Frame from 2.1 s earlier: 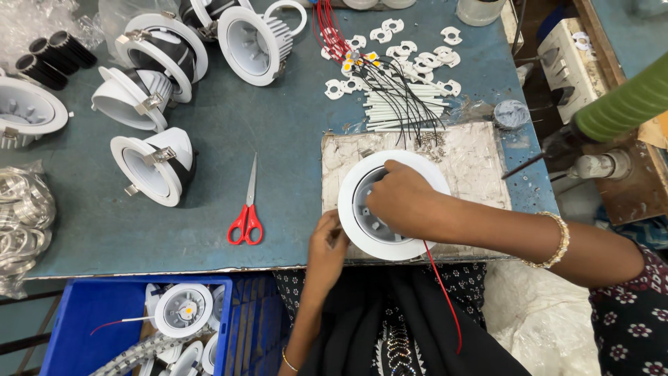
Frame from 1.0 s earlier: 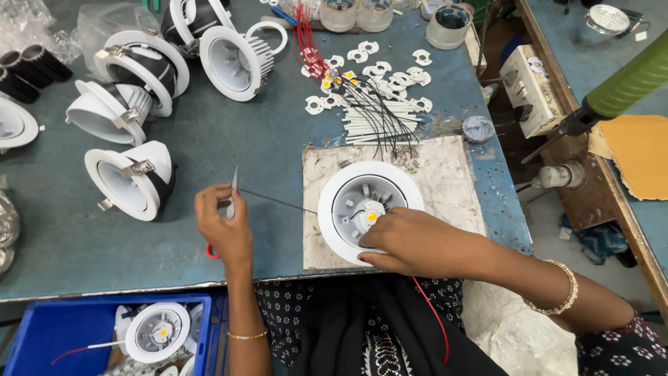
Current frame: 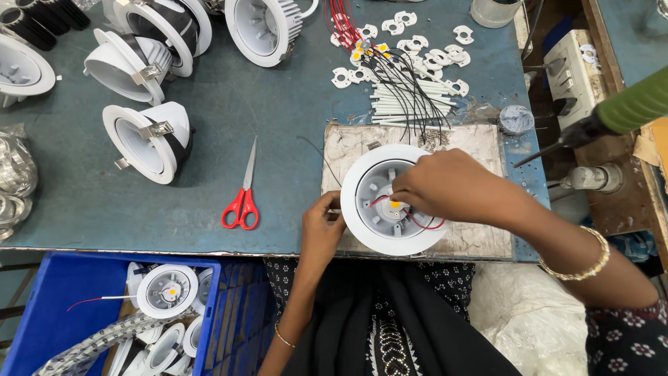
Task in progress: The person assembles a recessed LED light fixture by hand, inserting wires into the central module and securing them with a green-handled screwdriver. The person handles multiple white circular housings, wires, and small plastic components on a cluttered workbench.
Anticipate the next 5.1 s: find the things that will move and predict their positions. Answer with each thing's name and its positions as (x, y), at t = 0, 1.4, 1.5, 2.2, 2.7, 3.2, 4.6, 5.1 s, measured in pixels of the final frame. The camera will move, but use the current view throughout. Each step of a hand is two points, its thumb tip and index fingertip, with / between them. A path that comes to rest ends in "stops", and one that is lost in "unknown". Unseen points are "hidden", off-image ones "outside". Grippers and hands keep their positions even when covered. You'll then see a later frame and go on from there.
white round light housing: (395, 200) (397, 201) (397, 200) (395, 200) (397, 199) (396, 201) (411, 192) (400, 215)
red lead wire: (415, 220) (404, 233) (406, 232) (356, 212) (322, 199) (311, 191) (405, 124) (405, 124)
black lead wire: (324, 160) (324, 160) (324, 160) (324, 160) (282, 188) (300, 191) (467, 145) (467, 145)
left hand: (350, 208)/(350, 197) (354, 212)/(358, 203) (355, 211)/(358, 204) (351, 211)/(353, 203) (337, 204)/(339, 198) (287, 183)/(280, 177) (400, 231)/(385, 184) (390, 236)/(376, 190)
right hand: (402, 199)/(401, 191) (386, 211)/(390, 206) (390, 213)/(389, 203) (385, 212)/(383, 206) (382, 210)/(386, 207) (380, 172)/(369, 138) (443, 196)/(442, 188) (437, 212)/(443, 203)

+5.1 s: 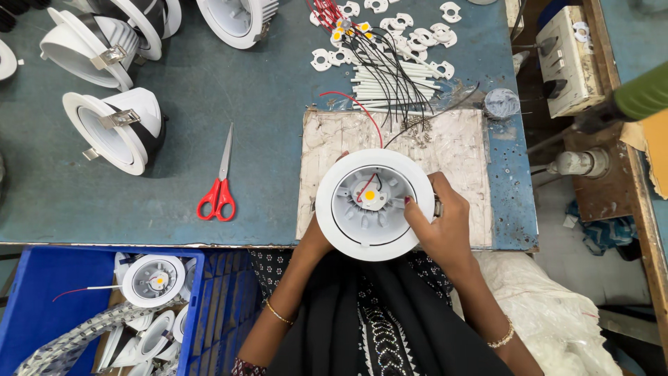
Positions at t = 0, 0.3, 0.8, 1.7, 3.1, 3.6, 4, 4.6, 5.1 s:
white round light housing: (375, 204) (372, 210) (376, 217) (384, 220) (381, 221) (382, 220) (384, 216) (389, 209) (391, 201)
left hand: (366, 225)/(352, 178) (358, 233)/(352, 200) (289, 207)/(295, 175) (358, 213)/(351, 209) (356, 205)/(362, 199) (364, 206)/(364, 202) (388, 202)/(373, 194) (380, 195)/(379, 185) (388, 164)/(378, 154)
right hand: (409, 201)/(415, 191) (408, 207)/(413, 196) (407, 210)/(413, 196) (404, 208)/(409, 188) (400, 215)/(405, 190) (402, 213)/(407, 188) (406, 209)/(408, 190) (414, 204)/(413, 177) (416, 183)/(409, 161)

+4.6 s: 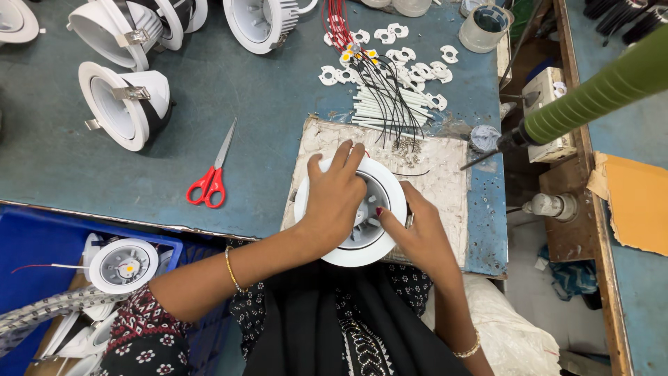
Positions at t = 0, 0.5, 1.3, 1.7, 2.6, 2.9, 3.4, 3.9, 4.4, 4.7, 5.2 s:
white round light housing: (355, 211) (356, 201) (351, 197) (354, 201) (354, 201) (354, 201) (354, 201) (354, 201) (356, 203) (357, 202) (362, 205)
red lead wire: hidden hidden (339, 113) (335, 111) (352, 119) (352, 119) (353, 123) (353, 123) (359, 119) (361, 134) hidden
black lead wire: (411, 174) hidden hidden (337, 106) (374, 72) (375, 68) (352, 118) (351, 121) (356, 117) (360, 133) hidden
white insulating sleeve tube: hidden hidden hidden hidden outside outside (447, 8) (421, 30) (395, 47) (395, 69) (366, 120)
left hand: (352, 201)/(352, 192) (360, 171)/(353, 161) (355, 138)/(368, 139) (338, 105)/(349, 112) (374, 86)/(381, 84) (375, 86)/(380, 83) (378, 89)/(384, 88) (379, 91)/(382, 94) (359, 128)/(379, 129) (359, 150)/(372, 151) (316, 149)/(324, 136)
right hand: (380, 212)/(383, 188) (384, 193)/(382, 173) (411, 95)/(412, 87) (422, 104)/(419, 95) (395, 49)/(396, 40) (400, 49)/(401, 36) (398, 66)/(394, 59) (389, 79)/(388, 78) (373, 104)/(373, 106) (374, 117)/(373, 121) (364, 161)/(356, 162)

